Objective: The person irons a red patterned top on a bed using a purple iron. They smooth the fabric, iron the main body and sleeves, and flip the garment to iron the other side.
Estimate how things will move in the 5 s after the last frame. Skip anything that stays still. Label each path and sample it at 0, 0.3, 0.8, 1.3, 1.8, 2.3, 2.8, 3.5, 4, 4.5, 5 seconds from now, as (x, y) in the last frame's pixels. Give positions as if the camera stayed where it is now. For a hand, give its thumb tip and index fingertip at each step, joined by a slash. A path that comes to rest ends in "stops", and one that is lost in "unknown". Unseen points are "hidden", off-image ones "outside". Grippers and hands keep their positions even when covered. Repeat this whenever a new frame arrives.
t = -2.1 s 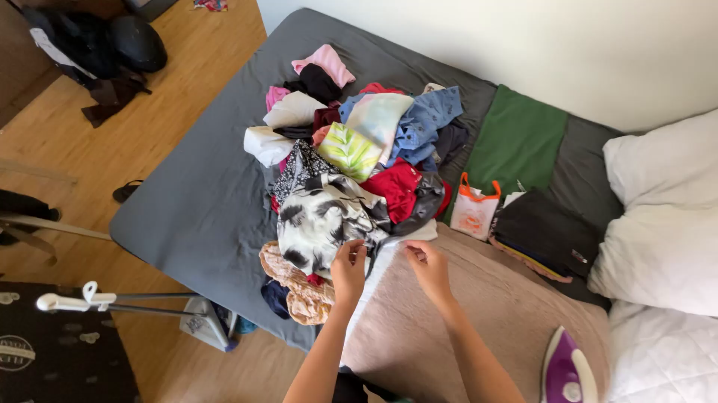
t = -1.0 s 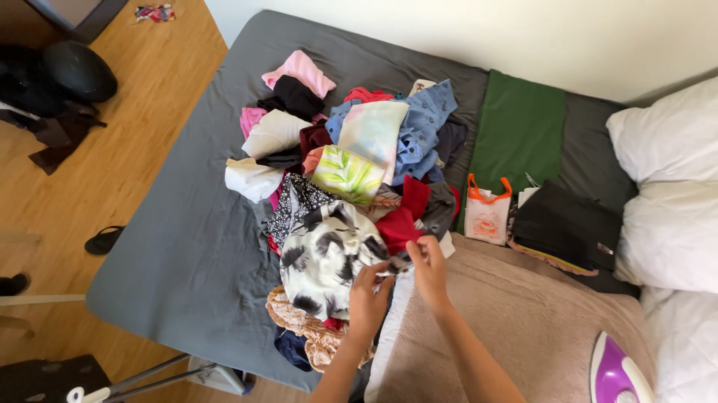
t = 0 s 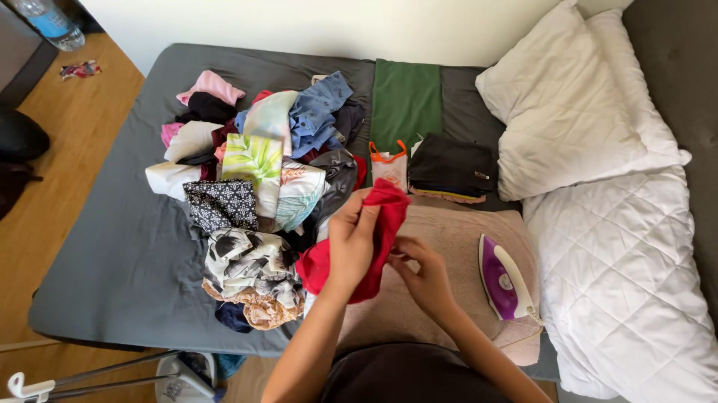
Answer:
red patterned top: (370, 244) (403, 239) (432, 225) (440, 272) (459, 250) (443, 266) (438, 257) (438, 267) (436, 261) (440, 245) (442, 278)
left hand: (376, 199)/(393, 196) (391, 214)/(403, 203) (402, 238)/(397, 241) (455, 252)/(434, 243) (451, 235)/(428, 204) (420, 215)/(417, 220) (402, 205)/(405, 215) (429, 232)/(432, 235) (413, 229)/(426, 236) (398, 213)/(407, 225) (440, 245)/(437, 253)
right hand: (385, 260)/(386, 248) (390, 265)/(405, 239) (462, 195)/(481, 161) (451, 229)/(448, 223) (476, 213)/(469, 207) (461, 233)/(464, 242) (459, 242)/(459, 231) (458, 234)/(459, 229) (461, 214)/(471, 206) (508, 205)/(503, 221) (431, 244)/(439, 222)

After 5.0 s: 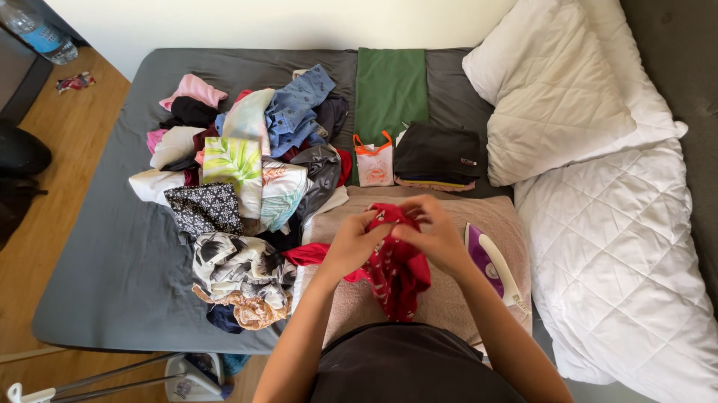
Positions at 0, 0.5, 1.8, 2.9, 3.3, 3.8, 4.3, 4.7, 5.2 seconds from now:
red patterned top: (396, 263) (374, 244) (411, 235) (398, 228) (370, 226) (377, 235) (401, 224) (416, 237) (400, 219)
left hand: (395, 231)/(393, 238) (345, 194)/(347, 206) (384, 254)/(388, 227) (382, 201)/(386, 181) (362, 188)/(351, 159) (382, 215)/(355, 187) (356, 203)/(367, 198) (397, 266)/(393, 232) (336, 217)/(322, 206)
right hand: (387, 230)/(397, 207) (439, 196)/(432, 193) (432, 206)/(427, 193) (425, 194)/(431, 176) (414, 210)/(400, 218) (411, 234)/(398, 220) (431, 210)/(438, 166) (447, 191)/(440, 190) (512, 171)/(510, 169)

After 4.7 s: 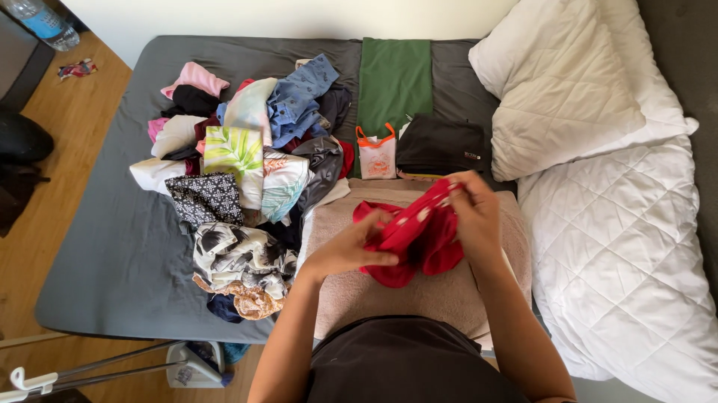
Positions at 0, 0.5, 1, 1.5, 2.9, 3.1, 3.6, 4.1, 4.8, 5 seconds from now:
red patterned top: (417, 233) (401, 214) (393, 244) (380, 248) (376, 252) (373, 251) (371, 248) (346, 251) (385, 239) (387, 241)
left hand: (397, 262)/(394, 227) (337, 211)/(324, 199) (369, 216)/(365, 227) (275, 213)/(264, 225) (313, 189)/(310, 194) (313, 183)/(307, 194) (329, 193)/(320, 207) (258, 210)/(264, 227) (340, 247)/(310, 242) (371, 274)/(337, 258)
right hand: (450, 187)/(442, 186) (517, 168)/(515, 167) (411, 226)/(406, 218) (450, 259)/(456, 255) (424, 269)/(426, 266) (436, 244)/(446, 238) (411, 271)/(416, 274) (420, 239)/(423, 236) (494, 200)/(497, 200) (480, 214)/(494, 203)

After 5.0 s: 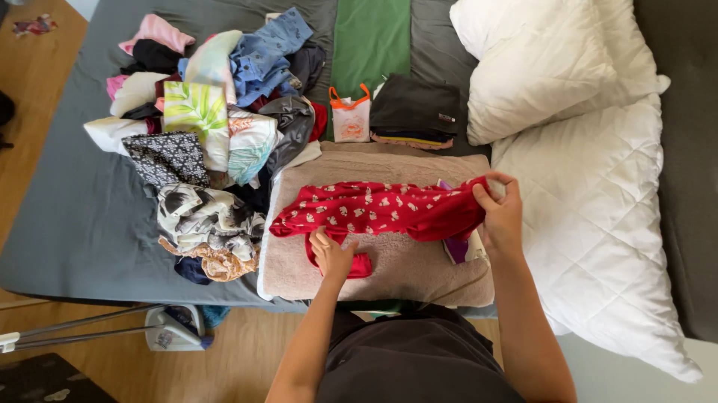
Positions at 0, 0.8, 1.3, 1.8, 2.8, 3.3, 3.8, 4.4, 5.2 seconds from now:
red patterned top: (376, 210) (364, 187) (350, 106) (365, 173) (370, 219) (353, 220) (355, 219) (356, 208) (337, 204)
left hand: (359, 243)/(324, 228) (206, 97)/(215, 93) outside (191, 253)/(186, 251) (300, 238)/(297, 223) (265, 230)/(257, 235) (277, 245)/(267, 255) (413, 282)/(410, 225) (370, 201)/(372, 193)
right hand: (474, 183)/(489, 171) (457, 118)/(466, 111) outside (470, 228)/(472, 223) (441, 271)/(454, 269) (432, 265)/(440, 253) (430, 252)/(443, 252) (430, 239)/(434, 245) (438, 177)/(438, 185)

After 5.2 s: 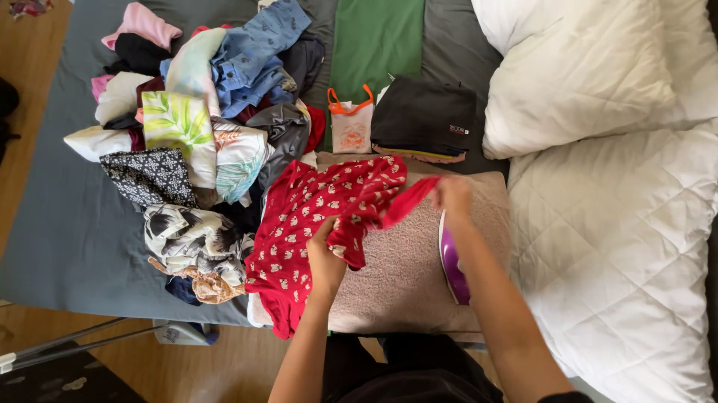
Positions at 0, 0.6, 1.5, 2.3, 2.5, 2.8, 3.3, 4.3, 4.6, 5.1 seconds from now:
red patterned top: (314, 224) (340, 240) (345, 228) (342, 241) (337, 242) (338, 240) (337, 248) (341, 232) stops
purple and white iron: (454, 263) (454, 263) (454, 263) (454, 263) (454, 263) (454, 263) (454, 263) (454, 263) (459, 257) (367, 265)
left hand: (348, 229)/(350, 220) (416, 306)/(419, 272) (268, 276)/(259, 290) (250, 290)/(229, 296) (259, 268)/(245, 266) (266, 247)/(252, 241) (270, 233)/(256, 234) (265, 203)/(250, 201) (263, 266)/(239, 270) (253, 265)/(246, 273)
right hand: (436, 185)/(436, 194) (426, 215)/(412, 221) (395, 274)/(424, 271) (434, 294)/(433, 284) (422, 268)/(433, 259) (417, 257)/(429, 257) (408, 233)/(419, 231) (415, 211)/(443, 192) (452, 252)/(472, 251) (353, 275)/(355, 255)

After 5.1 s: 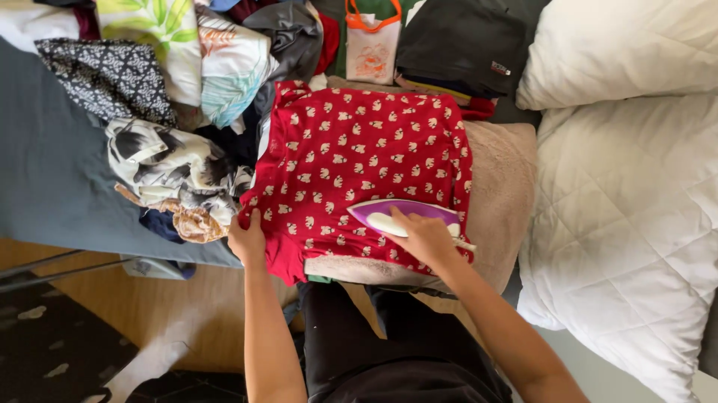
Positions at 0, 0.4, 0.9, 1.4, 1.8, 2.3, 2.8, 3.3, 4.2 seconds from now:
red patterned top: (365, 179) (362, 176) (371, 170) (369, 170) (367, 170) (365, 175) (372, 179) (364, 175) (378, 174)
purple and white iron: (404, 221) (430, 218) (337, 205) (387, 214) (321, 219) (367, 221) (302, 209) (388, 223) (457, 246)
left hand: (257, 209)/(247, 217) (246, 217)/(239, 215) (241, 213)/(237, 211) (254, 210)/(237, 209) (257, 218)/(254, 212) (248, 217)/(241, 210) (248, 221)/(233, 201) (229, 215)/(233, 200) (328, 202)/(305, 180)
right hand: (388, 231)/(391, 209) (415, 229)/(419, 207) (314, 216)/(319, 196) (372, 227)/(372, 206) (304, 238)/(297, 212) (349, 232)/(357, 209) (276, 217)/(289, 194) (362, 221)/(381, 204) (447, 242)/(467, 233)

